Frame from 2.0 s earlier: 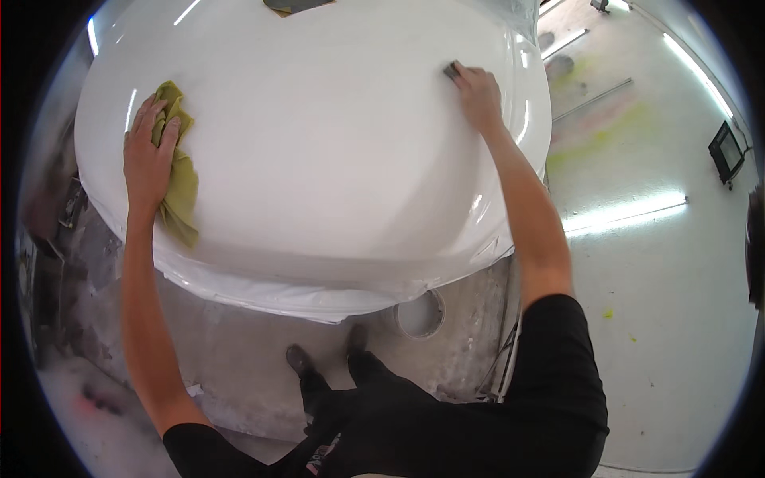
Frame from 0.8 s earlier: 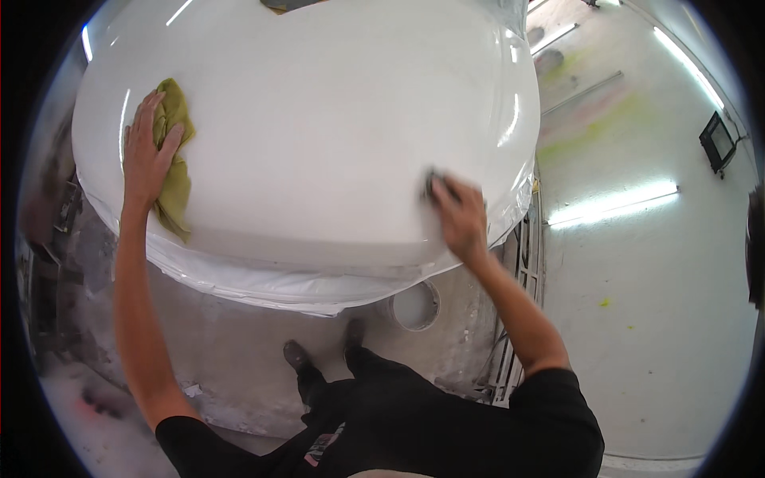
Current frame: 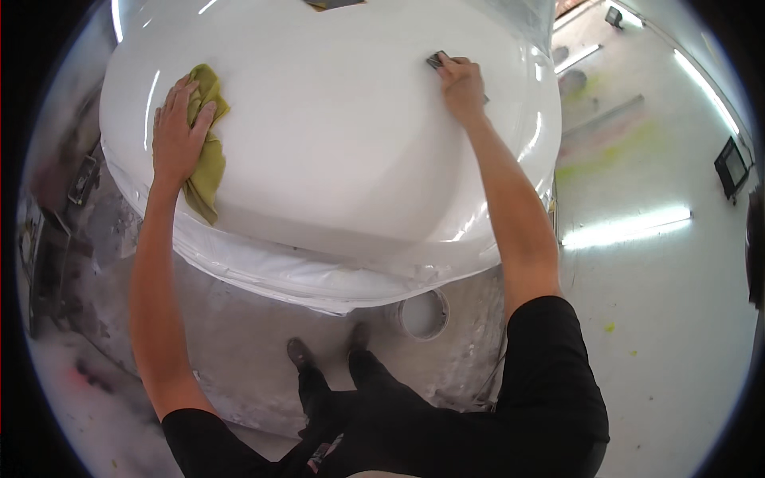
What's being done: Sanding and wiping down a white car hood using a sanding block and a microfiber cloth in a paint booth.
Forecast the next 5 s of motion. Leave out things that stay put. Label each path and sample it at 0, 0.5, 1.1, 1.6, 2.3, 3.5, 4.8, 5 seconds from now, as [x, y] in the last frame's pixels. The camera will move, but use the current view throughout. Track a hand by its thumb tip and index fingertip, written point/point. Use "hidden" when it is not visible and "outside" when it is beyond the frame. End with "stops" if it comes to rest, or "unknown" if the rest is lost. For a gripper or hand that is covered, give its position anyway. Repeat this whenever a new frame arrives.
yellow-green microfiber cloth: [206, 143] [206, 143] [186, 158] [185, 160] [177, 162] [213, 141] [185, 163] [203, 147]
dark sanding block with yellow-backed sandpaper wrap: [441, 63] [454, 68] [442, 94] [450, 95] [447, 188] [427, 51] [436, 214] [459, 87]
left hand: [207, 107]/[193, 84] [202, 108]/[188, 88] [184, 119]/[172, 99] [185, 119]/[174, 100] [176, 118]/[164, 98] [204, 104]/[190, 85] [177, 125]/[162, 105] [198, 107]/[185, 87]
right hand: [445, 78]/[439, 62] [453, 83]/[449, 66] [453, 116]/[445, 95] [460, 116]/[456, 100] [458, 185]/[451, 166] [428, 75]/[419, 58] [438, 206]/[428, 194] [464, 105]/[458, 88]

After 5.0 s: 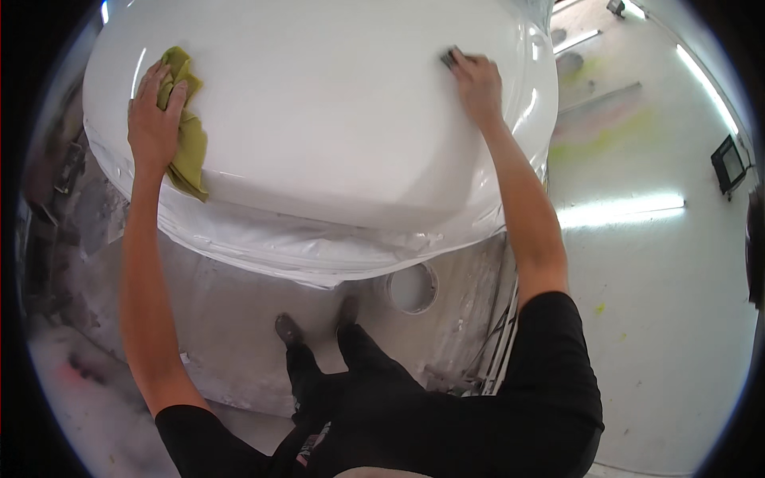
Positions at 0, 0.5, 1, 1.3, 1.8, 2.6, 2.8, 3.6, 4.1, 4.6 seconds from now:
yellow-green microfiber cloth: [188, 124] [187, 128] [187, 128] [179, 141] [162, 150] [147, 156] [154, 160] [158, 136] stops
dark sanding block with yellow-backed sandpaper wrap: [453, 59] [373, 50] [258, 109] [406, 203] [375, 199] [187, 138] [367, 198] [287, 39] [342, 24] [375, 21]
left hand: [181, 85]/[168, 67] [176, 86]/[162, 72] [168, 93]/[157, 78] [159, 103]/[148, 89] [144, 110]/[136, 93] [139, 114]/[132, 95] [137, 115]/[127, 99] [166, 99]/[159, 82] stops
right hand: [458, 77]/[452, 60] [369, 78]/[353, 60] [266, 142]/[233, 138] [392, 210]/[369, 205] [366, 208]/[342, 202] [204, 164]/[177, 165] [346, 198]/[323, 194] [301, 55]/[277, 43] [351, 52]/[336, 37] [381, 47]/[368, 30]

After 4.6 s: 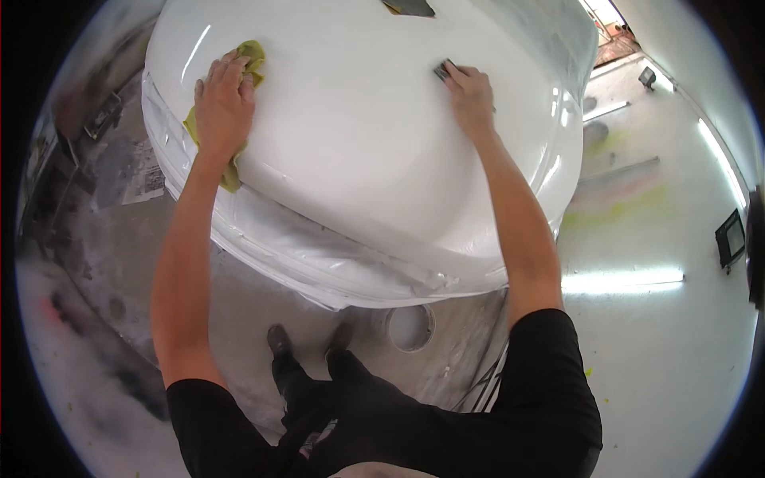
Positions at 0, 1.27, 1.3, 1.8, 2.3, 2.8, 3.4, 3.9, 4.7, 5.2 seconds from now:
yellow-green microfiber cloth: [227, 114] [206, 118] [206, 116] [201, 118] [203, 118] [201, 116] [217, 116] [218, 123] [212, 123] [208, 120]
dark sanding block with yellow-backed sandpaper wrap: [447, 72] [456, 234] [461, 218] [469, 224] [472, 227] [470, 223] [404, 160] [341, 152] [422, 205] [428, 174]
left hand: [240, 81]/[240, 62] [213, 92]/[213, 72] [214, 89]/[215, 69] [210, 90]/[212, 70] [213, 87]/[213, 69] [212, 83]/[212, 64] [233, 78]/[232, 61] [232, 78]/[230, 61] [227, 79]/[227, 62] [226, 79]/[226, 62]
right hand: [446, 97]/[439, 79] [464, 203]/[464, 186] [472, 203]/[471, 187] [477, 228]/[478, 208] [480, 226]/[481, 206] [465, 221]/[463, 202] [398, 177]/[379, 158] [337, 178]/[309, 166] [417, 208]/[404, 193] [434, 184]/[425, 166]

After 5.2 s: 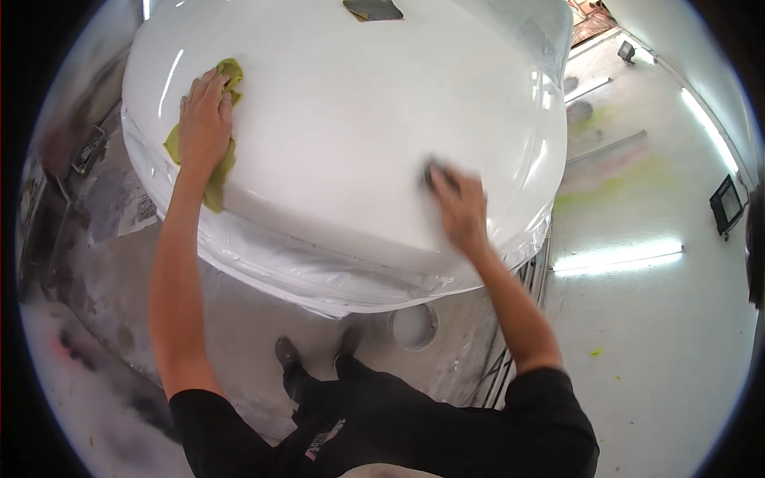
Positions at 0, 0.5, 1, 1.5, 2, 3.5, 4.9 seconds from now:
yellow-green microfiber cloth: [215, 135] [219, 134] [218, 133] [217, 132] [222, 126] [216, 122] [233, 114]
dark sanding block with yellow-backed sandpaper wrap: [441, 178] [454, 163] [463, 163] [471, 170] [503, 175] [484, 159] [510, 111]
left hand: [230, 93]/[228, 75] [230, 93]/[229, 76] [230, 92]/[228, 75] [230, 91]/[230, 74] [224, 93]/[225, 76] [223, 90]/[225, 72] [233, 107]/[245, 84]
right hand: [447, 188]/[438, 171] [462, 181]/[456, 158] [469, 180]/[467, 159] [482, 187]/[477, 165] [498, 191]/[499, 172] [486, 175]/[487, 156] [509, 124]/[511, 114]

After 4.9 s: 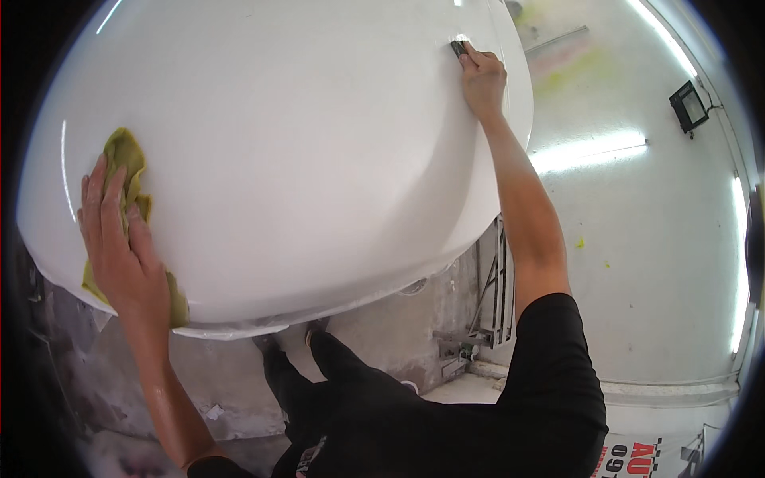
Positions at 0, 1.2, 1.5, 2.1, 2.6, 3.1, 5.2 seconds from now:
dark sanding block with yellow-backed sandpaper wrap: [461, 50] [381, 135] stops
right hand: [465, 66]/[463, 53] [473, 108]/[489, 136] [451, 145]/[469, 169] [472, 97]/[489, 116] [485, 68]/[502, 81] [457, 125]/[484, 150] [487, 168]/[491, 193]

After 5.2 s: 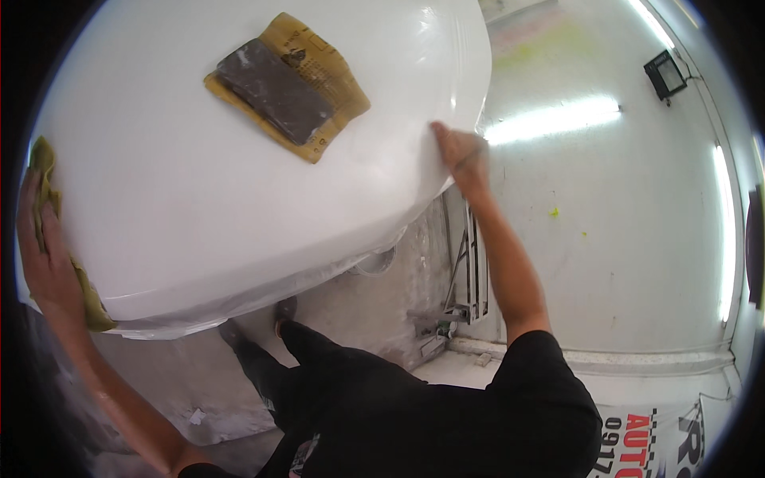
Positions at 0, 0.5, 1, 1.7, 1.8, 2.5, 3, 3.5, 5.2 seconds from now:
yellow-green microfiber cloth: hidden [60, 240] [67, 236] [65, 241] [62, 246] [63, 232] [57, 238] [57, 251] [74, 157]
dark sanding block with yellow-backed sandpaper wrap: [285, 88] [285, 88] [285, 88] [285, 88] [285, 88] [285, 88] [285, 88] [285, 88] [485, 107]
right hand: [437, 123]/[446, 153] [451, 84]/[458, 112] [416, 191]/[433, 221] [253, 281]/[261, 212] [305, 238]/[322, 180] [290, 245]/[308, 184] [409, 72]/[430, 49] [346, 143]/[375, 81] [475, 122]/[488, 111]

